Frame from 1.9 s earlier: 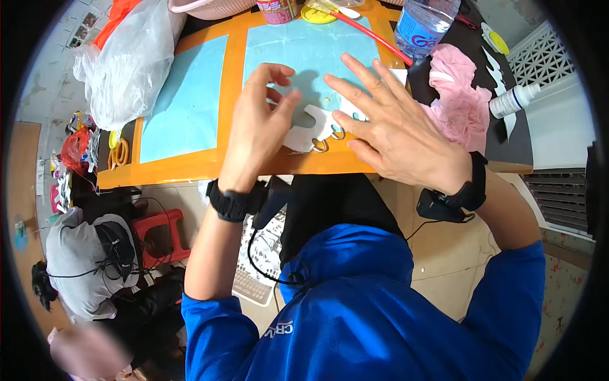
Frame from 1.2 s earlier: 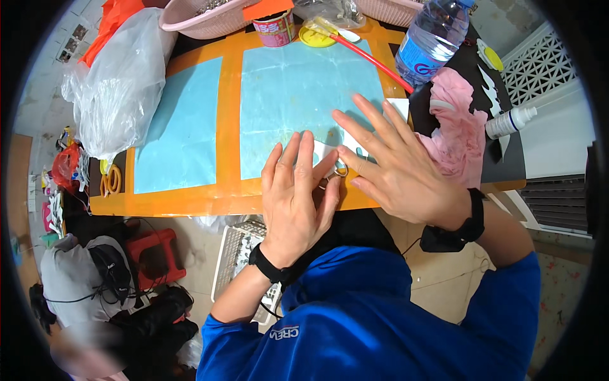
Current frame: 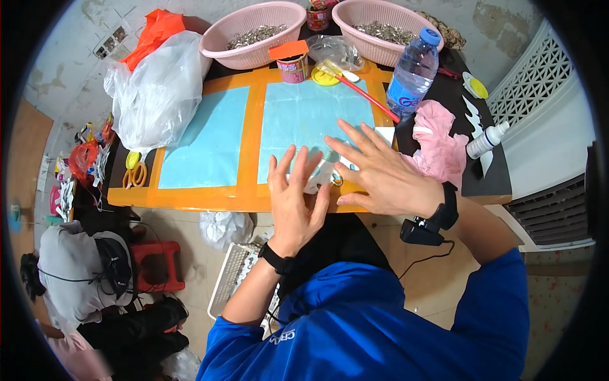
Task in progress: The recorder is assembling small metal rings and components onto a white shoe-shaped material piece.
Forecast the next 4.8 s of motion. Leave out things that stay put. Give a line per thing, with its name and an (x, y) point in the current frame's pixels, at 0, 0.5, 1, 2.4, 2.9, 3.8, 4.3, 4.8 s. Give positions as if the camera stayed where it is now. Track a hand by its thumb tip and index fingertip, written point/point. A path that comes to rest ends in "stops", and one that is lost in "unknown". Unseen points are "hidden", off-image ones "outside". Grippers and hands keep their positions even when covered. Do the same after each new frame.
white shoe-shaped piece with metal rings: (341, 164) (341, 164) (341, 164) (340, 166) (345, 169) (325, 166) (316, 164) (315, 163)
left hand: (323, 184)/(305, 146) (338, 190)/(335, 170) (337, 188)/(333, 169) (338, 180)/(325, 152) (343, 196)/(323, 135) (308, 179)/(311, 169) (303, 174)/(297, 153) (305, 174)/(294, 156)
right hand: (344, 203)/(342, 167) (347, 208)/(339, 164) (351, 188)/(343, 169) (349, 171)/(334, 154) (357, 171)/(345, 157) (330, 162)/(325, 158) (320, 154)/(306, 148) (320, 157)/(304, 153)

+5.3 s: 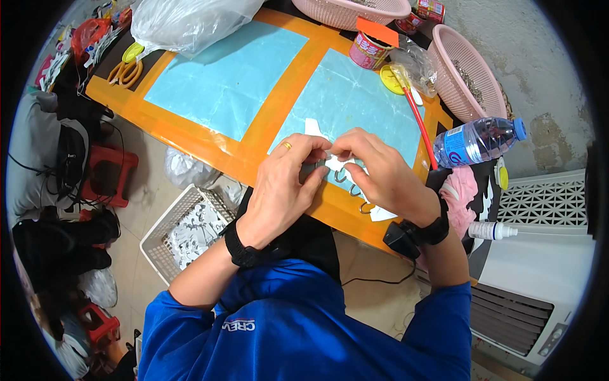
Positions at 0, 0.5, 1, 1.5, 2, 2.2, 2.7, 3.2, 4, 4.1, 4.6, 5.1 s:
left hand: (324, 170)/(324, 147) (326, 170)/(324, 149) (325, 170)/(324, 147) (324, 171)/(322, 132) (327, 168)/(317, 131) (328, 169)/(319, 130) (328, 169)/(322, 130) (328, 170)/(322, 131) (338, 175)/(335, 157) stops
right hand: (352, 165)/(339, 152) (356, 167)/(337, 154) (354, 168)/(338, 150) (354, 167)/(325, 145) (355, 162)/(317, 143) (354, 161)/(317, 142) (357, 160)/(340, 148) (357, 164)/(347, 152) (352, 162)/(351, 147) (352, 163)/(351, 148) (355, 167)/(351, 160) (356, 165)/(355, 160)

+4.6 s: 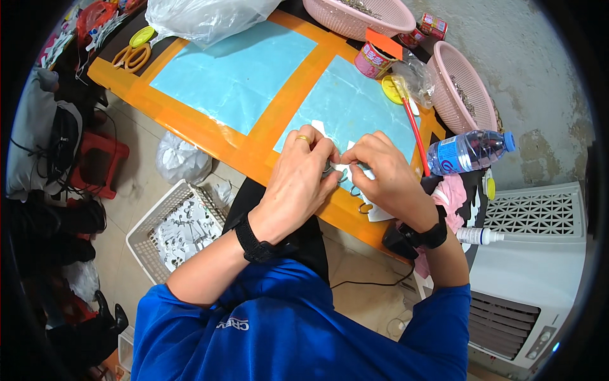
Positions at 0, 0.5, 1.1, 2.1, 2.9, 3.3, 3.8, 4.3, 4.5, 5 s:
left hand: (334, 175)/(333, 159) (338, 176)/(335, 160) (334, 174)/(334, 159) (329, 164)/(325, 160) (328, 163)/(330, 154) (324, 179)/(345, 166) (316, 191)/(342, 167) (319, 193)/(341, 165) (319, 194)/(340, 165) (325, 187)/(342, 164)
right hand: (354, 169)/(351, 162) (355, 167)/(355, 162) (350, 165)/(355, 162) (345, 159)/(353, 148) (341, 160)/(347, 142) (343, 159)/(350, 144) (345, 160)/(349, 145) (357, 149)/(363, 140) (351, 159)/(357, 151) (353, 154)/(359, 150)

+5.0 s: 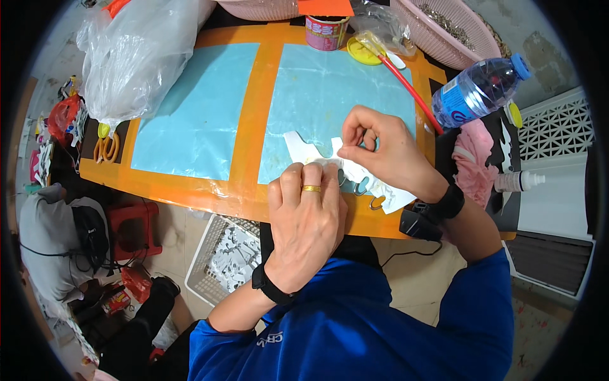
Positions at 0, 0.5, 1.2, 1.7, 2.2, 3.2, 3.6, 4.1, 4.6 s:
left hand: (328, 194)/(336, 165) (326, 200)/(334, 169) (328, 200)/(333, 182) (329, 184)/(337, 166) (297, 172)/(297, 157) (318, 181)/(310, 164) (318, 182)/(310, 165) (289, 187)/(292, 171) (309, 192)/(315, 164)
right hand: (346, 146)/(350, 140) (345, 160)/(353, 150) (349, 153)/(354, 142) (358, 147)/(364, 137) (351, 143)/(352, 131) (338, 171)/(334, 166) (353, 173)/(339, 166) (358, 178)/(341, 170) (357, 182)/(339, 169)

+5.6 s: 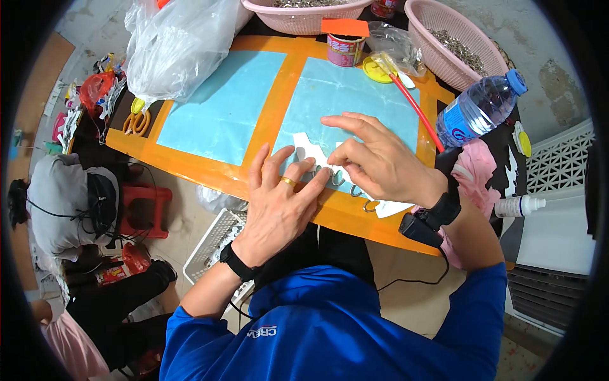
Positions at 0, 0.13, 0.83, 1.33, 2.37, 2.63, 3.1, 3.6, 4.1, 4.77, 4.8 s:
white shoe-shaped piece with metal rings: (348, 175) (349, 176) (357, 168) (356, 158) (349, 173) stops
left hand: (314, 193)/(328, 171) (318, 192)/(329, 170) (354, 199)/(338, 168) (352, 197)/(333, 163) (342, 215)/(326, 182) (336, 213)/(315, 174) (320, 204)/(318, 169) (273, 171)/(276, 159) (319, 192)/(324, 164) (322, 178)/(325, 163) (323, 177)/(325, 163)
right hand: (348, 162)/(344, 153) (345, 167)/(342, 158) (377, 156)/(353, 148) (378, 164)/(353, 153) (366, 170)/(341, 159) (363, 176)/(340, 167) (363, 180)/(341, 168) (368, 183)/(341, 170) (361, 171)/(341, 166) (343, 166)/(343, 161) (342, 166)/(343, 161)

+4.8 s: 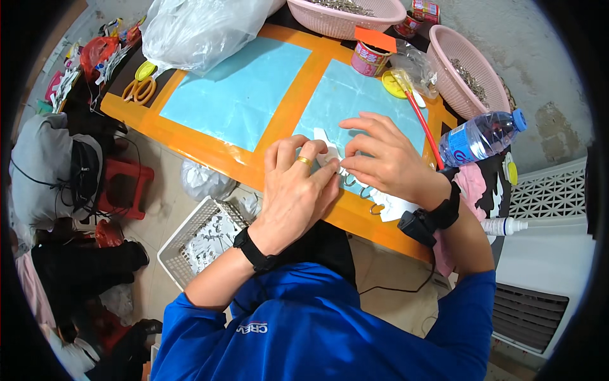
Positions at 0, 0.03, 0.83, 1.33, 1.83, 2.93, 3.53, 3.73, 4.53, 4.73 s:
left hand: (331, 178)/(338, 164) (332, 177)/(338, 164) (329, 176)/(335, 163) (329, 178)/(339, 163) (327, 185)/(339, 168) (311, 195)/(332, 178) (313, 190)/(340, 174) (316, 193)/(339, 175) (323, 192)/(336, 177) (322, 192)/(337, 177)
right hand: (353, 169)/(355, 165) (352, 169)/(355, 165) (353, 169)/(350, 163) (355, 169)/(352, 164) (362, 169)/(356, 163) (394, 160)/(387, 152) (379, 187)/(383, 185) (376, 194)/(379, 192) (394, 157)/(395, 149) (392, 158)/(390, 146)

